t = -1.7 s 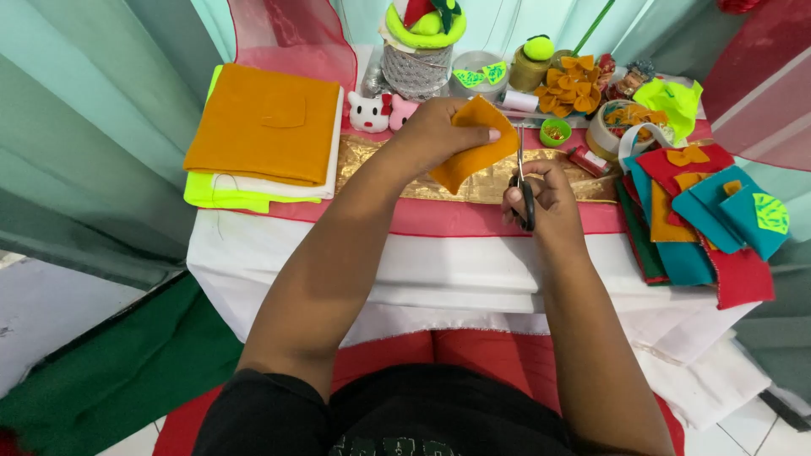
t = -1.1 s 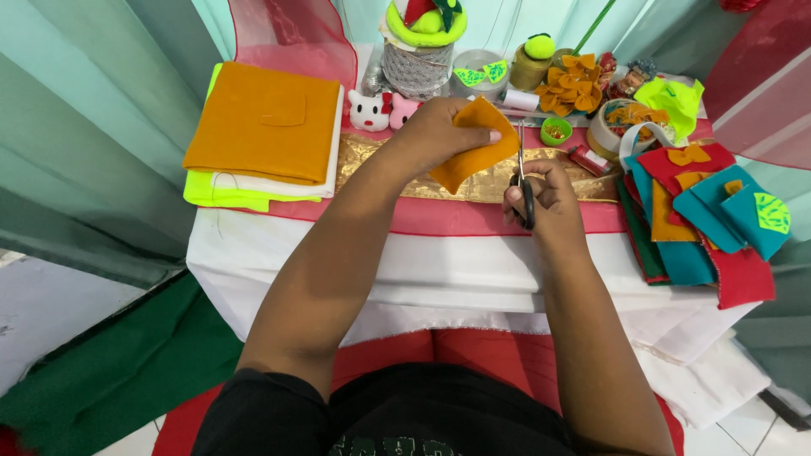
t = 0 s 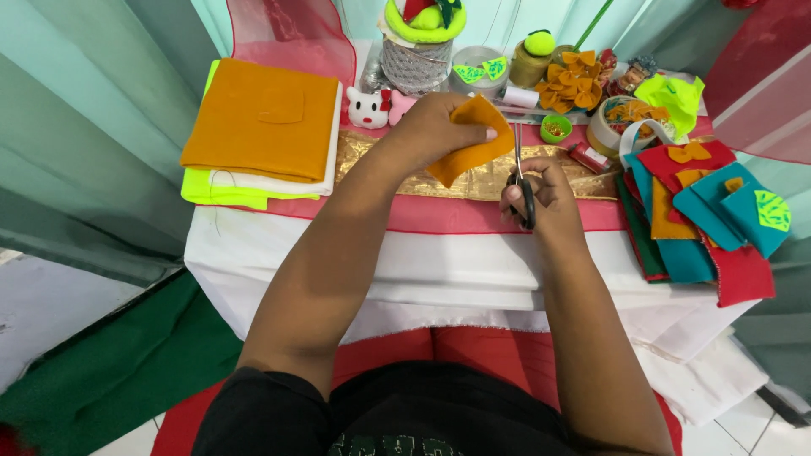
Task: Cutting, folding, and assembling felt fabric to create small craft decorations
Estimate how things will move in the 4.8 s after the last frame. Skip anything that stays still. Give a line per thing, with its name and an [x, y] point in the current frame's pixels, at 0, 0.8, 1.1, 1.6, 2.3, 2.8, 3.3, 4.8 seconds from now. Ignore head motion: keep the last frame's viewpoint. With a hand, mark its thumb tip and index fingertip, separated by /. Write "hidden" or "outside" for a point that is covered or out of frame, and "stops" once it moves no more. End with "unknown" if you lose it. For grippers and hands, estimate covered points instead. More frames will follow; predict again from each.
small orange felt pouch: [475, 141] [480, 138] [480, 142] [481, 139] [497, 152] [498, 154] [498, 155] [480, 146]
left hand: [488, 134]/[487, 120] [490, 122]/[491, 99] [492, 124]/[503, 101] [488, 120]/[495, 98] [504, 132]/[518, 109] [505, 133]/[518, 110] [505, 133]/[517, 111] [497, 133]/[515, 109]
right hand: [508, 186]/[518, 169] [512, 182]/[527, 162] [507, 185]/[526, 160] [511, 181]/[531, 156] [524, 183]/[534, 161] [521, 181]/[536, 161] [520, 181]/[535, 163] [511, 189]/[514, 175]

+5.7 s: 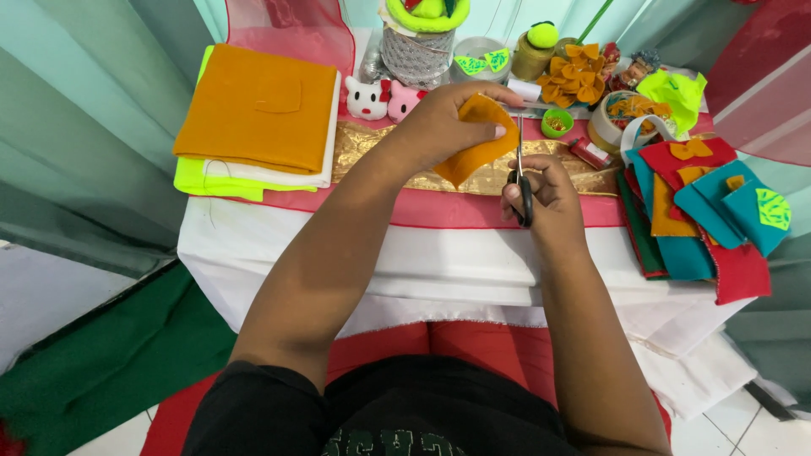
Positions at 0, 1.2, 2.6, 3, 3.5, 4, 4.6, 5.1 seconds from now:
small orange felt pouch: [479, 141] [477, 140] [473, 137] [472, 137] [471, 137] [463, 136] [458, 135] [463, 130]
black-handled scissors: [521, 176] [519, 178] [518, 179] [515, 179] [513, 179] [508, 181] [504, 183] [527, 169]
left hand: [499, 130]/[521, 106] [500, 138]/[521, 106] [497, 136]/[514, 101] [496, 137]/[513, 102] [494, 135]/[512, 99] [484, 136]/[508, 98] [479, 132]/[505, 95] [470, 108]/[501, 88]
right hand: [508, 187]/[517, 168] [508, 188]/[515, 171] [507, 188]/[512, 173] [502, 191]/[510, 173] [501, 192]/[510, 172] [498, 193]/[505, 174] [494, 196]/[499, 176] [509, 176]/[528, 157]

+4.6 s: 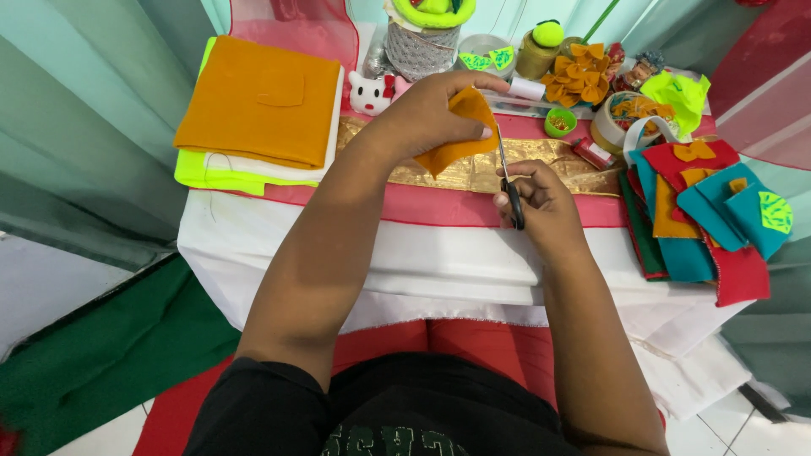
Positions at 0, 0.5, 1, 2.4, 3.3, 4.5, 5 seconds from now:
small orange felt pouch: [463, 132] [467, 126] [484, 73] [518, 118] [503, 153] [534, 127] [534, 137]
black-handled scissors: [507, 181] [529, 168] [514, 166] [531, 176] stops
left hand: [484, 129]/[510, 92] [475, 104]/[506, 85] [461, 53]/[460, 41] [476, 95]/[497, 94] [502, 138]/[520, 133] [488, 129]/[521, 103] [480, 152]/[518, 150]
right hand: [497, 194]/[503, 173] [512, 174]/[532, 156] [522, 165]/[531, 138] [561, 104]/[559, 97] [537, 115]/[527, 119] [577, 80]/[566, 95] [562, 84]/[559, 90]

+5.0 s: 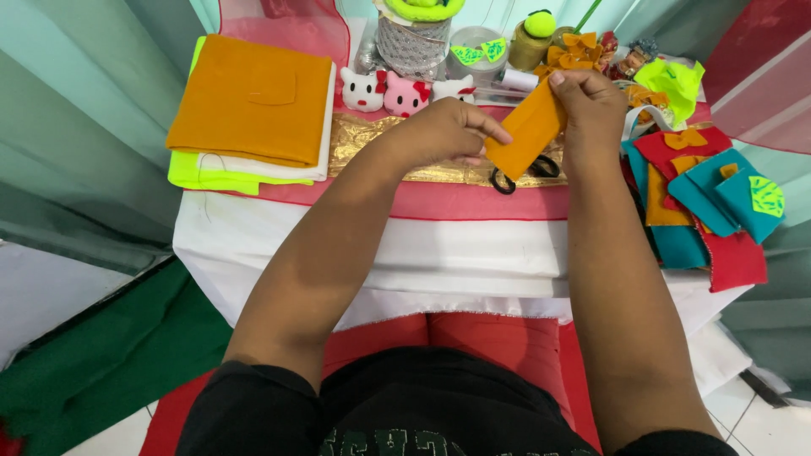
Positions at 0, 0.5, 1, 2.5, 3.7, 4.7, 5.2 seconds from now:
small orange felt pouch: [528, 128] [515, 138] [511, 149] [494, 109] [510, 121] [496, 139] [501, 150]
left hand: [474, 144]/[512, 141] [486, 102]/[500, 104] [512, 143]/[522, 130] [471, 62]/[487, 64] [458, 121]/[500, 108] [489, 127]/[512, 95] [495, 138]/[521, 117]
right hand: [555, 73]/[553, 79] [535, 86]/[534, 92] [522, 94]/[523, 98] [526, 97]/[524, 89] [548, 86]/[542, 74] [530, 96]/[532, 77] [525, 92]/[521, 82]

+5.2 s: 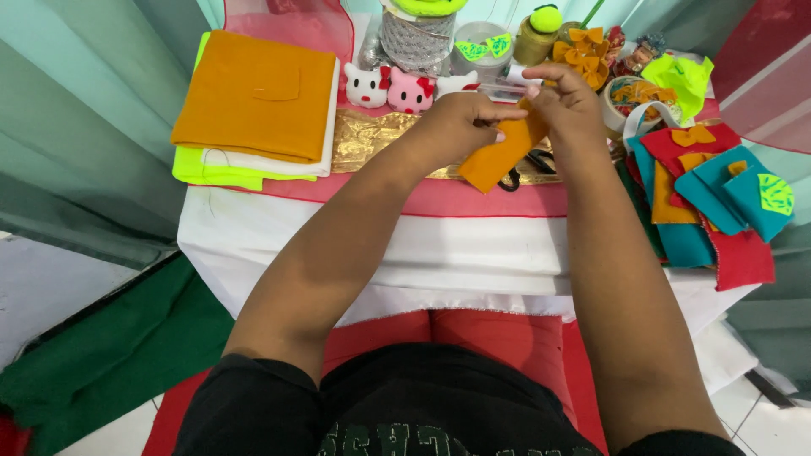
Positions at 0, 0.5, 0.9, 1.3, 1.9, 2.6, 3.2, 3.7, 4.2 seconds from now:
small orange felt pouch: [504, 146] [504, 144] [501, 142] [518, 132] [489, 99] [509, 99] [507, 100] [512, 107] [508, 94]
left hand: [499, 134]/[525, 112] [494, 130]/[522, 104] [493, 128]/[516, 114] [488, 129]/[508, 119] [456, 78]/[471, 52] [470, 82]/[483, 82] [467, 79]/[476, 80] [466, 85]/[473, 93] [476, 78]/[478, 54]
right hand: [529, 87]/[525, 76] [526, 96]/[535, 63] [524, 91]/[518, 104] [547, 82]/[542, 90] [531, 95]/[533, 84] [559, 80]/[558, 68] [562, 83]/[559, 76] [575, 96]/[567, 89] [558, 78]/[579, 72]

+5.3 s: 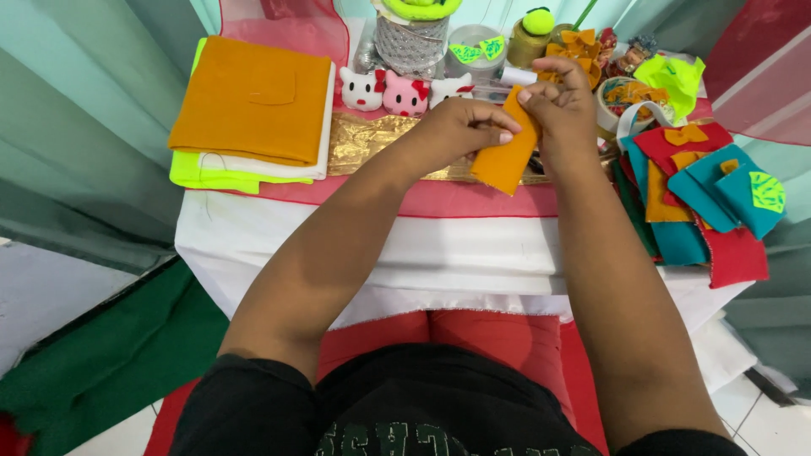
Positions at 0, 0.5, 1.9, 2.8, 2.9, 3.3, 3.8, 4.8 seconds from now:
small orange felt pouch: [508, 143] [523, 111] [483, 119] [482, 111] [481, 110] [474, 105] [470, 135] [470, 162]
black-handled scissors: [533, 165] [533, 165] [533, 165] [522, 160] [520, 159] [520, 162] [528, 151] [510, 193]
left hand: [509, 136]/[520, 130] [482, 104]/[499, 85] [479, 87]/[479, 90] [475, 80]/[470, 75] [470, 70]/[475, 73] [454, 58]/[462, 72] [472, 80]/[473, 96] [482, 113]/[488, 118]
right hand: [523, 91]/[536, 68] [565, 82]/[587, 67] [505, 99]/[505, 84] [506, 176]/[513, 163] [506, 173]/[510, 165] [524, 173]/[518, 162] [520, 166]/[525, 139] [500, 207]/[508, 185]

